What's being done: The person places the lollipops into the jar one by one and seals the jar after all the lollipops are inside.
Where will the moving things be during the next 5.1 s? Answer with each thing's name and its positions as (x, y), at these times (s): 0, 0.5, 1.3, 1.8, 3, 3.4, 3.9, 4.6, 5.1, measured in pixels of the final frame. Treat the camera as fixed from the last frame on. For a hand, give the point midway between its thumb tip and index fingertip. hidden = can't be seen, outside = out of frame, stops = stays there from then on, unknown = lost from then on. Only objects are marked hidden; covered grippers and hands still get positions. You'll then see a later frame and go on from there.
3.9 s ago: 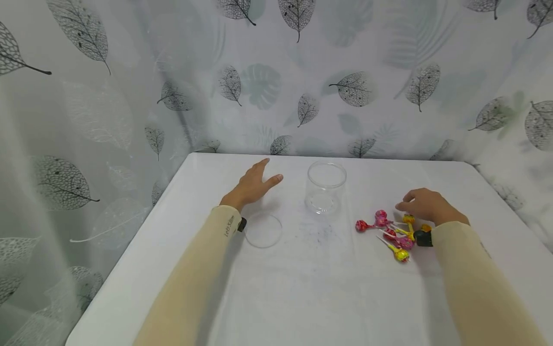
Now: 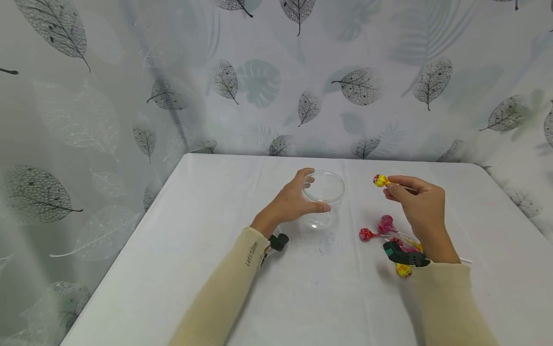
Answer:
yellow lollipop: (381, 181) (371, 175) (352, 178) (336, 187) (327, 197) (327, 199) hidden hidden hidden
right hand: (393, 179) (383, 173) (362, 176) (347, 183) (338, 192) (337, 192) (349, 183) (374, 196) (390, 216)

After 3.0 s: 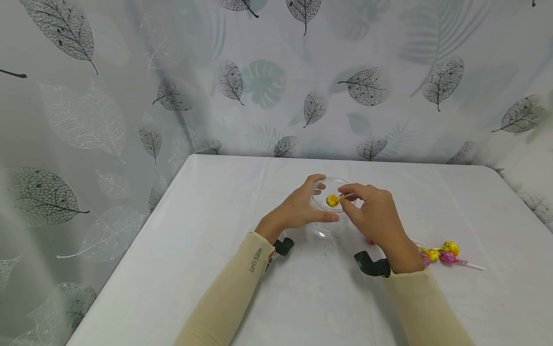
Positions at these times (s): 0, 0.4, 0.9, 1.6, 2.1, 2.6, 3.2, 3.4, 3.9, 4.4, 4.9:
pink lollipop: (394, 225) (394, 225) (394, 225) (394, 225) (394, 225) (394, 225) (393, 224) (392, 223) (393, 224) (392, 224) (390, 211)
right hand: (344, 195) (343, 194) (356, 185) (381, 199) (398, 220) (400, 222) (398, 225) (398, 226) (397, 222) (400, 223) (395, 212)

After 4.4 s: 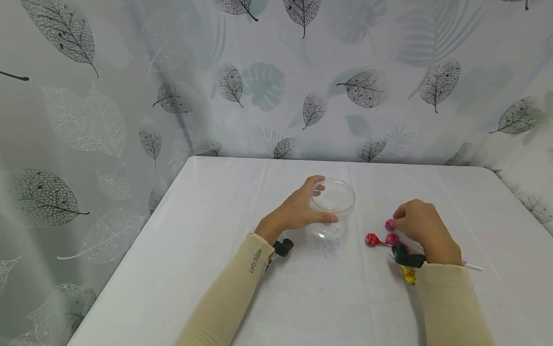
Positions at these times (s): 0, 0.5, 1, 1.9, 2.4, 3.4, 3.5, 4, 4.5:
pink lollipop: (391, 224) (388, 211) (387, 199) (384, 188) (380, 186) (369, 184) (368, 184) (360, 185) (354, 188)
right hand: (399, 224) (394, 212) (395, 199) (395, 187) (391, 185) (381, 182) (379, 182) (372, 184) (365, 186)

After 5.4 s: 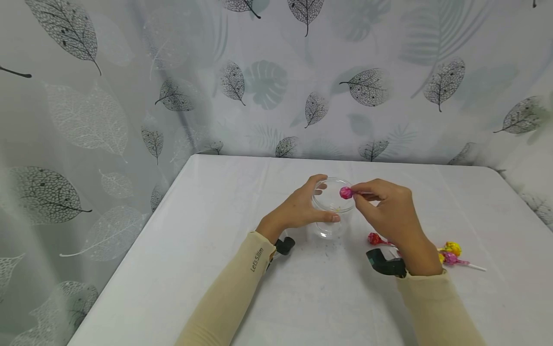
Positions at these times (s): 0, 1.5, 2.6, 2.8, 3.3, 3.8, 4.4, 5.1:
pink lollipop: (347, 193) (335, 204) (331, 225) stops
yellow lollipop: (441, 258) (441, 258) (441, 258) (441, 258) hidden hidden hidden (405, 225)
right hand: (356, 192) (344, 201) (344, 199) (347, 197) (385, 193) (408, 221) (418, 233) (419, 218)

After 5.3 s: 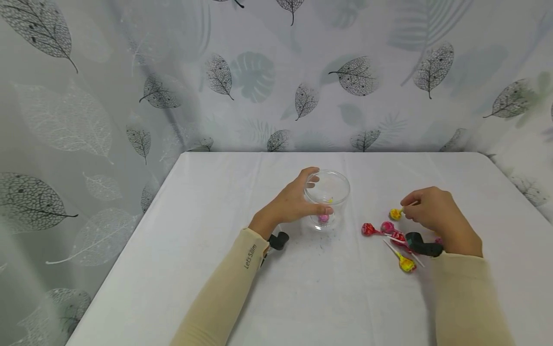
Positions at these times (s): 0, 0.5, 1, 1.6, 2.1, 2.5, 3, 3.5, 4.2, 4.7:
yellow lollipop: (396, 214) (393, 205) (391, 190) (388, 186) (386, 185) (385, 184) (382, 182) (378, 180) (369, 179) (361, 180)
right hand: (406, 209) (403, 203) (402, 188) (401, 183) (400, 182) (399, 181) (398, 178) (393, 176) (384, 174) (377, 175)

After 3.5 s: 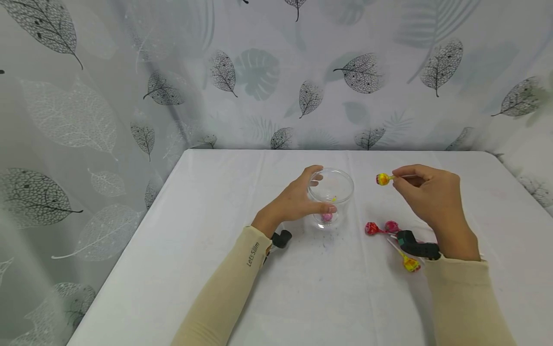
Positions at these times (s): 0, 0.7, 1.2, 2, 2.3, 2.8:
yellow lollipop: (383, 179) (374, 178) (365, 179) (350, 183) (346, 185) (341, 191)
right hand: (399, 175) (389, 173) (382, 173) (365, 179) (361, 180) (353, 187)

